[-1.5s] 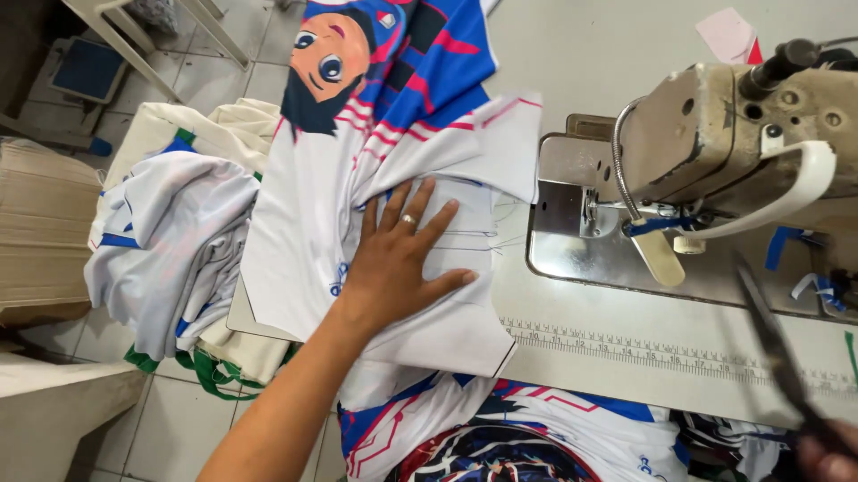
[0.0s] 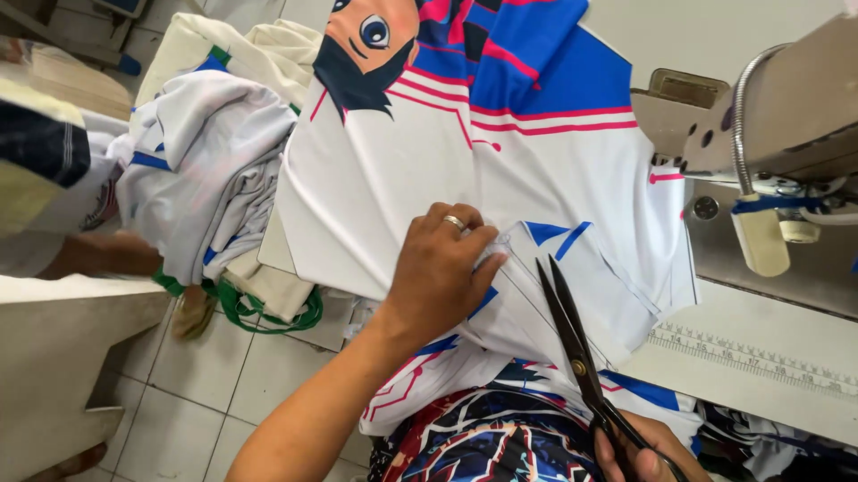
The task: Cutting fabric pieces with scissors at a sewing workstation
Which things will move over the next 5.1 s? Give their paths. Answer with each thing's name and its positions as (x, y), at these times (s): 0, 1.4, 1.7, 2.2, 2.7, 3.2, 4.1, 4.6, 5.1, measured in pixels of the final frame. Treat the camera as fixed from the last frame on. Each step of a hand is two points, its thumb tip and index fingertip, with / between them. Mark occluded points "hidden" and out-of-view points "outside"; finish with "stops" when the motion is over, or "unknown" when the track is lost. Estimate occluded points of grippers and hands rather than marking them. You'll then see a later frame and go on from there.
black tailor's scissors: (581, 368) (548, 371) (589, 373) (658, 359) (626, 427) (598, 389) (588, 369) (579, 352) (562, 330)
white, blue and pink printed jersey panel: (476, 154) (476, 160) (474, 161) (461, 165) (454, 155) (453, 158) (448, 156) stops
left hand: (499, 250)/(492, 236) (482, 272)/(481, 276) (480, 288)/(468, 262) (500, 290)/(490, 208) (514, 269)/(505, 170) (512, 309)/(508, 221) (509, 310)/(505, 224) (508, 312)/(496, 212) (510, 318)/(473, 195)
right hand: (642, 443)/(604, 462) (619, 430)/(591, 459) (677, 456)/(628, 467) (727, 437)/(663, 449) outside/(657, 481) (653, 472)/(636, 481) (625, 447)/(647, 463) (604, 424)/(610, 436) (584, 399)/(597, 417)

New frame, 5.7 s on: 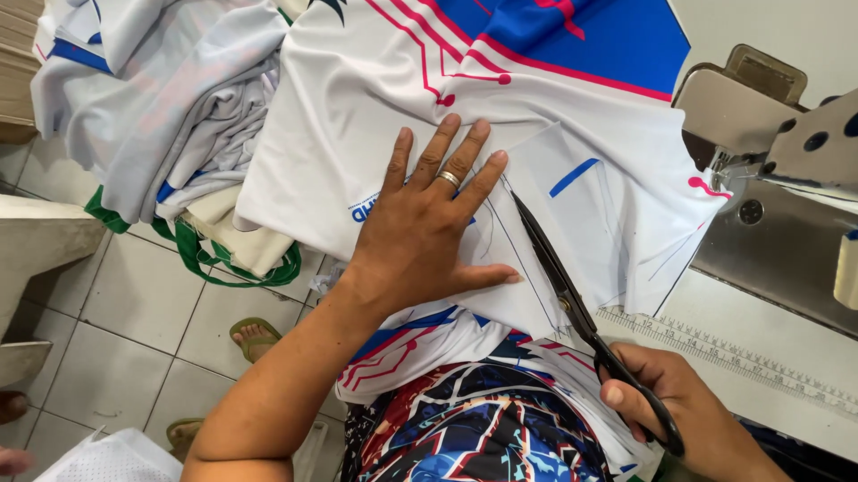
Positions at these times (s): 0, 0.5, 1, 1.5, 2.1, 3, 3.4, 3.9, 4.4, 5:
black tailor's scissors: (568, 300) (560, 296) (535, 295) (532, 297) (542, 305) (584, 382) (577, 378) (581, 378) (574, 361) (565, 342)
left hand: (521, 280)/(504, 157) (518, 282)/(499, 153) (515, 284)/(498, 154) (513, 284)/(499, 154) (515, 282)/(501, 153) (515, 292)/(496, 180) stops
right hand: (599, 383)/(613, 404) (588, 375)/(604, 400) (553, 366)/(561, 406) (549, 369)/(558, 418) (584, 382)/(568, 413) (635, 474)/(607, 473) (609, 466)/(604, 466) (607, 472)/(613, 471) (584, 451)/(603, 454) (567, 423)/(593, 437)

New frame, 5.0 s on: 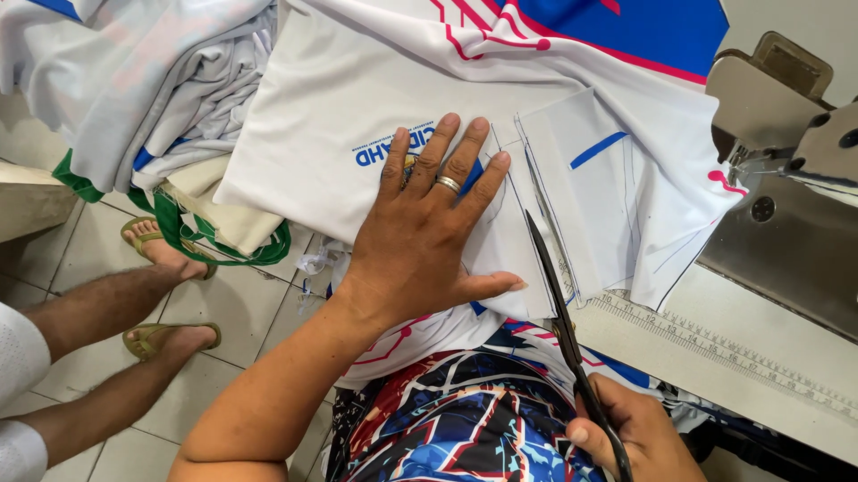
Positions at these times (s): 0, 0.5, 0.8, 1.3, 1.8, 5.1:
black tailor's scissors: (566, 332) (562, 314) (559, 300) (560, 284) (563, 271) hidden
white, blue and pink printed jersey panel: (507, 83) (496, 75) (479, 67) (466, 62) (459, 58) hidden
left hand: (519, 286)/(507, 157) (519, 287)/(498, 148) (517, 286)/(490, 144) stops
right hand: (566, 414)/(589, 427) (559, 389)/(573, 406) (551, 368)/(573, 392) (554, 355)/(589, 383) (573, 352)/(603, 372) unknown

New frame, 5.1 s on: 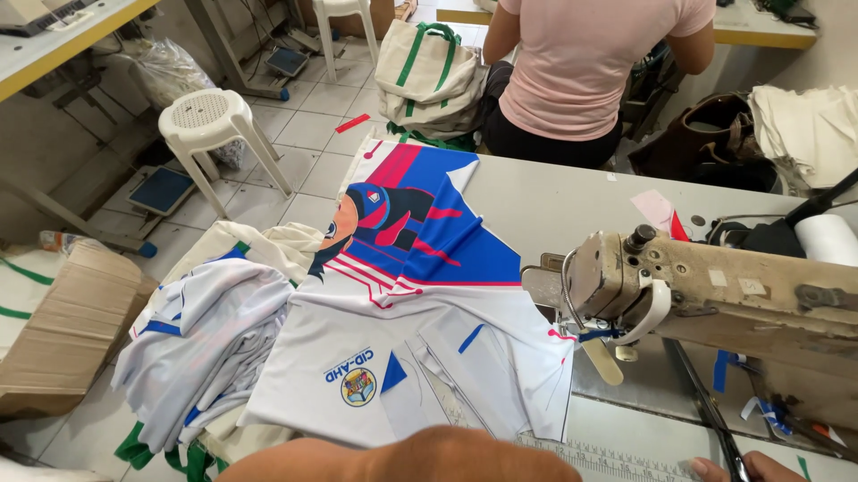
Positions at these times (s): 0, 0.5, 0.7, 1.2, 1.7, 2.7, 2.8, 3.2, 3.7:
black tailor's scissors: hidden hidden hidden (708, 409) (732, 457) (541, 433) (520, 424) (546, 450) (731, 413)
white, blue and pink printed jersey panel: (418, 301) (418, 301) (418, 301) (414, 315) (400, 327) (395, 341) (393, 342) (377, 346) (414, 327)

